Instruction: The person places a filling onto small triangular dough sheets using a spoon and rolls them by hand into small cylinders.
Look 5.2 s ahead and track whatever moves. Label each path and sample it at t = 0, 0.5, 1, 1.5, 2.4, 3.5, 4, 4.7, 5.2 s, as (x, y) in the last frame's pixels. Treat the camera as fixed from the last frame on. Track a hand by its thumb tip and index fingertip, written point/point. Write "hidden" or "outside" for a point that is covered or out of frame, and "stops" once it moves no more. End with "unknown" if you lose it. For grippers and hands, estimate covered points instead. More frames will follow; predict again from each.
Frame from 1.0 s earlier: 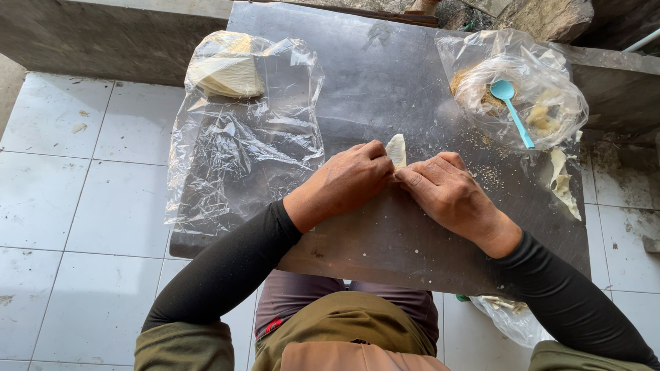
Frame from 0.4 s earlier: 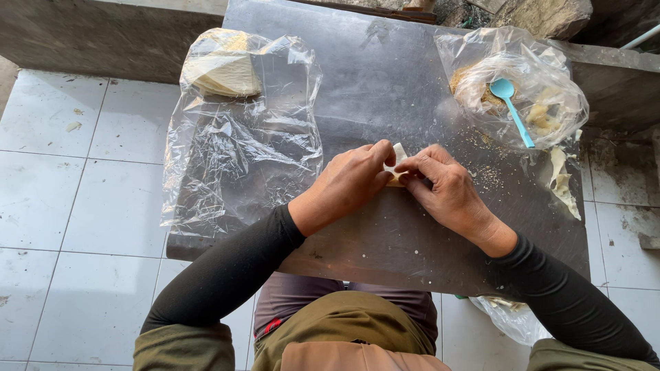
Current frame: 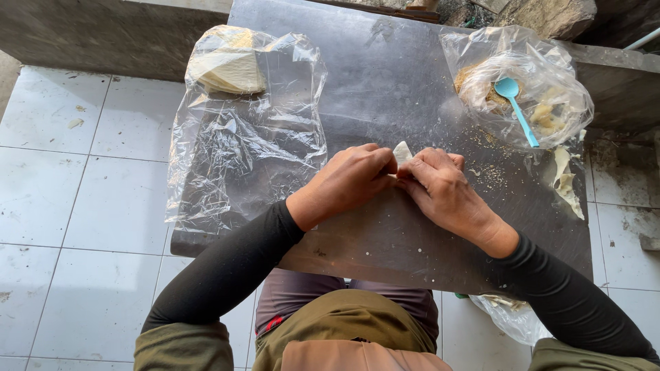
filled dough sheet roll: (401, 160) (401, 158) (400, 158) (397, 153) (401, 130) (534, 308) hidden hidden hidden
left hand: (392, 173)/(389, 168) (393, 171)/(387, 164) (389, 165)/(385, 161) (386, 153)/(384, 147) (387, 144)/(381, 139) (391, 146)/(387, 141) (355, 202)/(354, 190) (233, 204)/(224, 184) (258, 177)/(249, 159)
right hand: (403, 183)/(401, 173) (403, 176)/(405, 171) (404, 172)/(406, 166) (416, 168)/(405, 148) (405, 139)/(406, 127) (531, 300)/(542, 295) (572, 308)/(598, 311) (401, 197)/(395, 190) (376, 204)/(369, 197)

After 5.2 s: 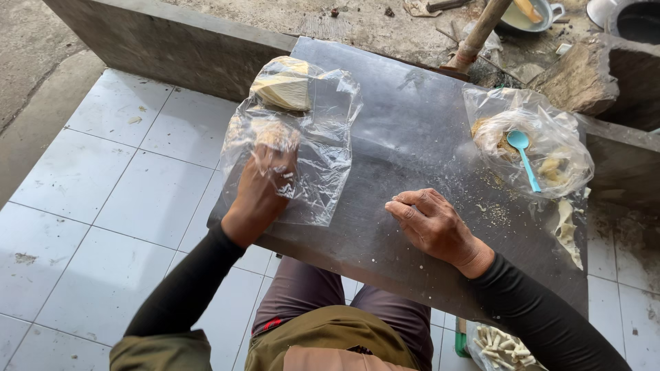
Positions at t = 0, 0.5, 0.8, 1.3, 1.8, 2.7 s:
clear plastic bag of dough sheets: (294, 139) (292, 120) (295, 118) (299, 111) (298, 114) (294, 130)
triangular dough sheet: hidden hidden hidden hidden (285, 84) (270, 168)
left hand: (293, 178)/(289, 162) (298, 110)/(300, 108) (301, 100)/(297, 88) (304, 107)/(308, 96) (298, 104)/(300, 83) (269, 156)/(272, 140)
right hand: (394, 215)/(389, 205) (402, 213)/(394, 203) (402, 214)/(395, 204) (403, 211)/(397, 202) (408, 208)/(400, 199) (402, 208)/(393, 199)

